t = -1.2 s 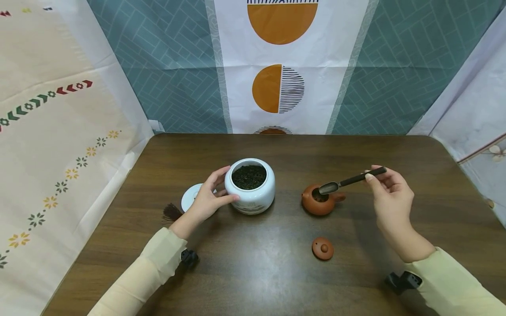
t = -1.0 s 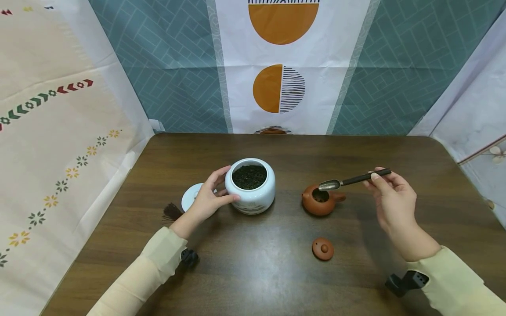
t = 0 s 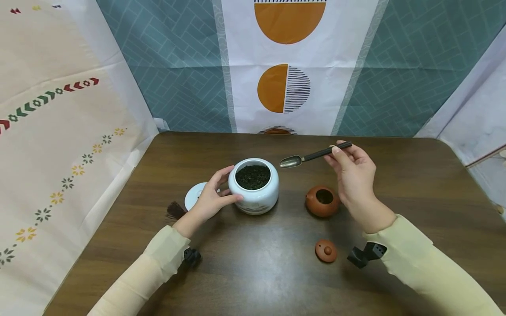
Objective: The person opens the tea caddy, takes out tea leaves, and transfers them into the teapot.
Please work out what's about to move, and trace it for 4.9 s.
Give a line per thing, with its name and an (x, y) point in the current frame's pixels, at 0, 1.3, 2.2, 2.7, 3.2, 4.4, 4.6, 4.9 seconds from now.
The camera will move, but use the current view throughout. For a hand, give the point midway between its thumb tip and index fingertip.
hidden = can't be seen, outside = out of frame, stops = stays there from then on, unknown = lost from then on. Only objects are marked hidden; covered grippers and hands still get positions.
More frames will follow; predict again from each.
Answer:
dark-handled metal tea scoop: (315, 154) (261, 164) (258, 170) (263, 170) (271, 167) (308, 152) (321, 155) (341, 163)
scoopful of dark green tea leaves: hidden hidden hidden hidden (252, 176) (281, 158) (294, 161) (313, 168)
right hand: (333, 144) (260, 159) (260, 163) (270, 158) (281, 155) (325, 142) (339, 145) (359, 156)

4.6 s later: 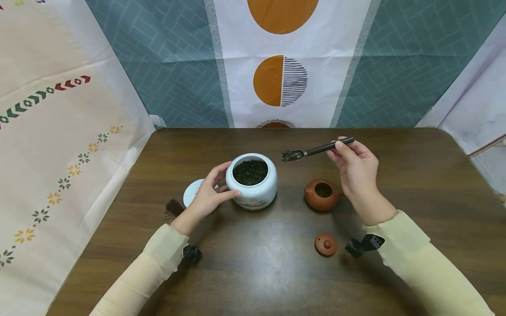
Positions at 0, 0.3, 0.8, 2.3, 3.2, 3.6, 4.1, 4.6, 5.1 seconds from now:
dark-handled metal tea scoop: (318, 149) (338, 158) (358, 175) (350, 179) (394, 193) (391, 198) (389, 203) (386, 213) (381, 215)
scoopful of dark green tea leaves: (291, 155) (310, 163) (330, 178) (323, 192) stops
right hand: (336, 139) (357, 149) (375, 168) (365, 169) (414, 193) (409, 198) (405, 205) (399, 222) (394, 232)

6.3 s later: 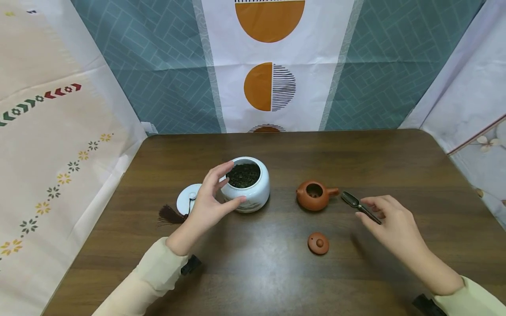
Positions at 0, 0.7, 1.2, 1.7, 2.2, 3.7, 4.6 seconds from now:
small brown clay teapot lid: (318, 243) (318, 243) (318, 243) (317, 243) (317, 244) (328, 210) (313, 187)
left hand: (236, 182) (288, 205) (295, 194) (299, 194) stops
right hand: (358, 211) (320, 227) (314, 233) (313, 239) (316, 246) (328, 213) (315, 187)

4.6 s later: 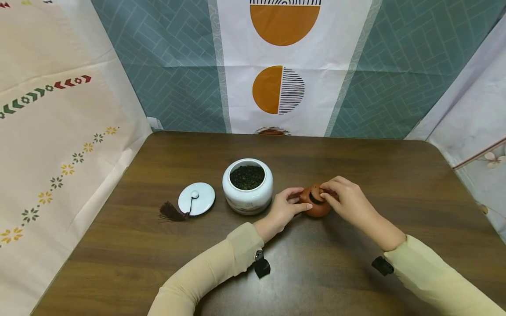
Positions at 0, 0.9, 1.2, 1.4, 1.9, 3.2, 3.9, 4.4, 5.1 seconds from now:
left hand: (306, 197) (306, 198) (306, 198) (305, 199) (297, 212) (197, 182) (192, 191) (193, 195) (186, 190)
right hand: (320, 193) (316, 196) (317, 196) (317, 196) (312, 186) (266, 181) (260, 184) stops

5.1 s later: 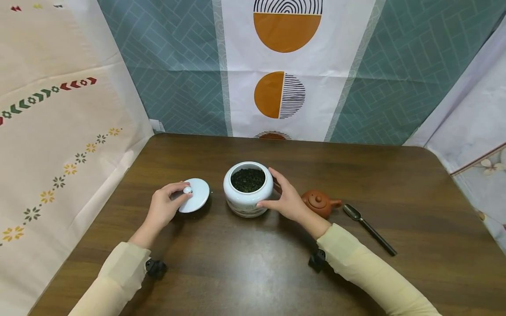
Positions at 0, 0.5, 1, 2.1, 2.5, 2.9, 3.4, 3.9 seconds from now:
white tea caddy lid with tassel: (192, 195) (189, 189) (203, 178) (246, 170) (250, 172) stops
left hand: (187, 191) (185, 184) (198, 175) (243, 166) (248, 168) stops

